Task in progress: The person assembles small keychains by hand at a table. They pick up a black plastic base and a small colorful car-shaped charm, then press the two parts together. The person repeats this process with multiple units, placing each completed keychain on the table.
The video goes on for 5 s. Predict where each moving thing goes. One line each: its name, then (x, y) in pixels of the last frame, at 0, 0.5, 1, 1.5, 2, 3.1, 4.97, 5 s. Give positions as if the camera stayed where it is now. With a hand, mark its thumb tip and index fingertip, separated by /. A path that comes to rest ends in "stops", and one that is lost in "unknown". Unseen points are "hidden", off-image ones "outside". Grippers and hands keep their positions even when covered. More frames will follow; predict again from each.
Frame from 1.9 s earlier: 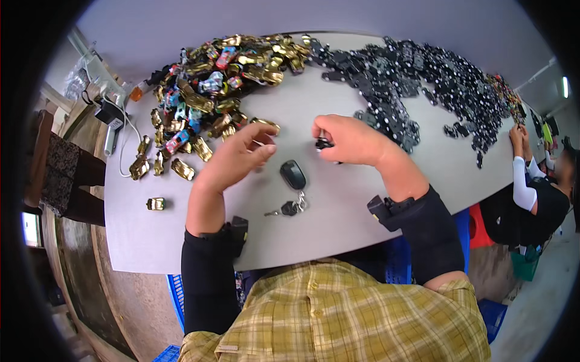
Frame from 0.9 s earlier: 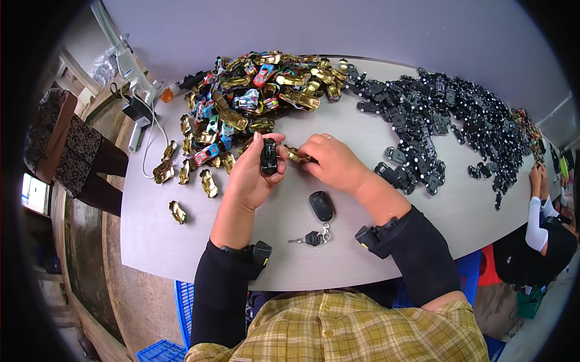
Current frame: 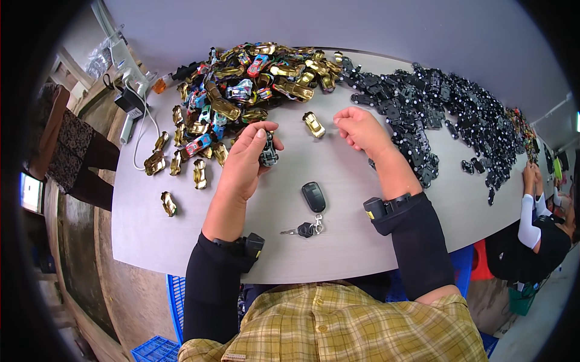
black plastic car base: (268, 149) (272, 145) (268, 151) (275, 154) (276, 152) (282, 147) (271, 141) (271, 141)
blue and red car shell: (314, 125) (297, 136) (315, 134) (302, 149) (295, 128) (286, 144) hidden hidden
left hand: (261, 130)/(275, 127) (264, 134)/(272, 123) (263, 133)/(273, 126) (287, 145)/(285, 137) (280, 136)/(285, 129) (284, 138)/(285, 123) (273, 129)/(268, 126) (275, 129)/(269, 126)
right hand: (334, 121)/(335, 121) (308, 133)/(306, 124) (314, 134)/(314, 120) (292, 158)/(292, 131) (289, 144)/(294, 125) (290, 145)/(286, 129) (287, 155)/(280, 137) (288, 155)/(281, 137)

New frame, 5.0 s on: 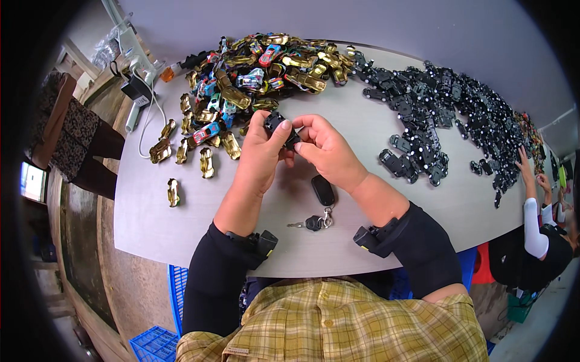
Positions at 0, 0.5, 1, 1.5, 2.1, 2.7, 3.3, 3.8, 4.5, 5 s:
black plastic car base: (282, 131) (281, 129) (296, 141) (297, 148) (260, 169) (217, 224) (234, 219) (219, 229) (171, 290) hidden
left hand: (287, 119)/(280, 117) (290, 121)/(282, 119) (306, 147)/(304, 136) (309, 155)/(303, 148) (266, 158)/(272, 151) (210, 213)/(228, 202) (232, 208)/(245, 207) (215, 219)/(228, 215) (160, 285)/(157, 276) (180, 199)/(174, 189)
right hand: (298, 146)/(292, 128) (302, 138)/(298, 124) (309, 132)/(307, 132) (307, 138)/(310, 137) (379, 140)/(382, 128) (343, 136)/(345, 129) (322, 143)/(331, 140) (321, 145)/(332, 140) (325, 145)/(334, 140) (385, 119)/(390, 100)

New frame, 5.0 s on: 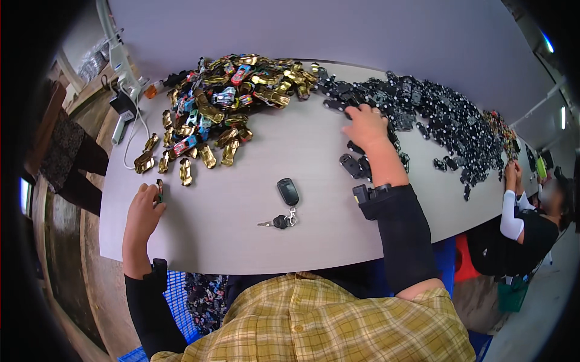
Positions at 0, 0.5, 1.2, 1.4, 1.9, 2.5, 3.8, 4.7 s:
green and red car shell: (159, 191) (246, 135) (288, 146) (286, 145) (265, 131) (261, 138) (259, 140) (257, 143)
black plastic car base: hidden (268, 166) (254, 152) (248, 129) (251, 139) (256, 143) (263, 145) (261, 146)
left hand: (161, 207)/(156, 197) (239, 157)/(236, 147) (246, 161)/(254, 142) (249, 140)/(250, 121) (250, 139)/(251, 119) (257, 141)/(254, 126) (252, 134)/(259, 133) (253, 133)/(258, 133)
right hand: (347, 128)/(352, 111) (289, 138)/(285, 128) (297, 155)/(300, 142) (293, 154)/(293, 139) (270, 146)/(273, 125) (262, 157)/(265, 135) (267, 157)/(265, 135) (266, 158)/(260, 137)

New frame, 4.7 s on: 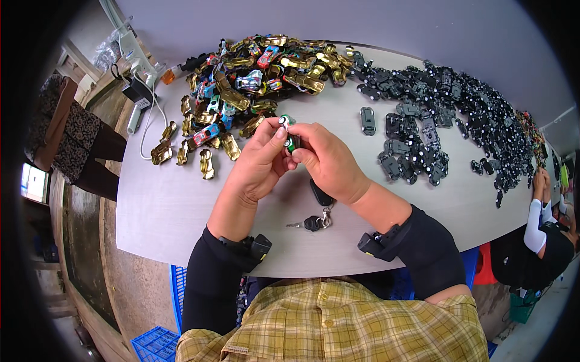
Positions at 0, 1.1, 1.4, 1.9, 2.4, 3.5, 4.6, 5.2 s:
black plastic car base: (292, 138) (286, 141) (282, 139) (294, 145) (292, 161) hidden hidden hidden
black plastic car base: hidden hidden hidden hidden hidden (289, 163) (295, 148) (297, 135)
black and yellow car shell: hidden hidden hidden (257, 141) (257, 141) (261, 144) (320, 116) (309, 121)
left hand: (283, 124)/(289, 123) (300, 131)/(286, 134) (288, 127)/(285, 128) (304, 151)/(303, 141) (302, 160)/(301, 157) (259, 155)/(259, 144) (284, 148)/(290, 140) (295, 134)/(297, 120)
right hand: (298, 152)/(292, 129) (301, 155)/(298, 136) (301, 143)/(302, 131) (309, 139)/(308, 138) (308, 143)/(312, 139) (294, 156)/(294, 149) (313, 134)/(320, 112) (309, 137)/(313, 123)

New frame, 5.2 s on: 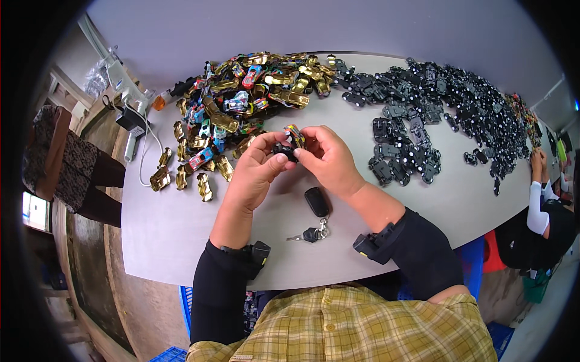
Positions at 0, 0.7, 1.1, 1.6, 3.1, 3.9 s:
black and yellow car shell: (295, 137) (282, 146) stops
right hand: (297, 152)/(300, 137) (295, 159)/(289, 137) stops

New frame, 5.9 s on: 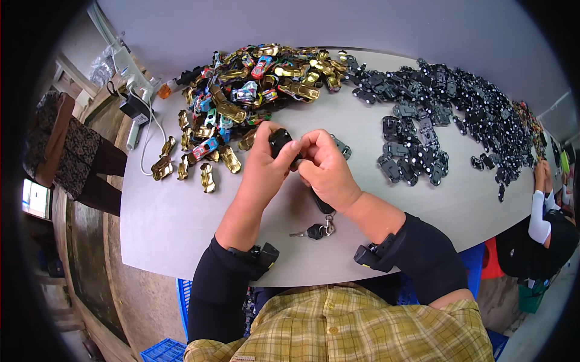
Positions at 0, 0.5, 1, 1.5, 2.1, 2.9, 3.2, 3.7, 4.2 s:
black plastic car base: (285, 148) (294, 154) (300, 162) (179, 272) hidden hidden hidden hidden hidden
dark gray plastic car base: (340, 147) (335, 147) (330, 147) (326, 147) (306, 162) (256, 131) (282, 144) stops
red and yellow car shell: hidden (275, 129) (275, 129) (275, 129) (275, 129) (301, 125) (302, 140) (297, 139) (297, 129)
left hand: (294, 139)/(285, 136) (302, 158)/(303, 153) (307, 169)/(305, 163) (188, 276)/(184, 269) (283, 181)/(285, 156) (248, 126)/(258, 115) (281, 136)/(289, 127) (280, 136)/(286, 130) (272, 128)/(283, 117)
right hand: (297, 160)/(299, 146) (304, 144)/(303, 144) (307, 151)/(308, 150) (321, 157)/(318, 138) (313, 137)/(313, 133) (308, 137)/(303, 132) (318, 139)/(310, 138) (305, 150)/(299, 128) (299, 146)/(307, 128)

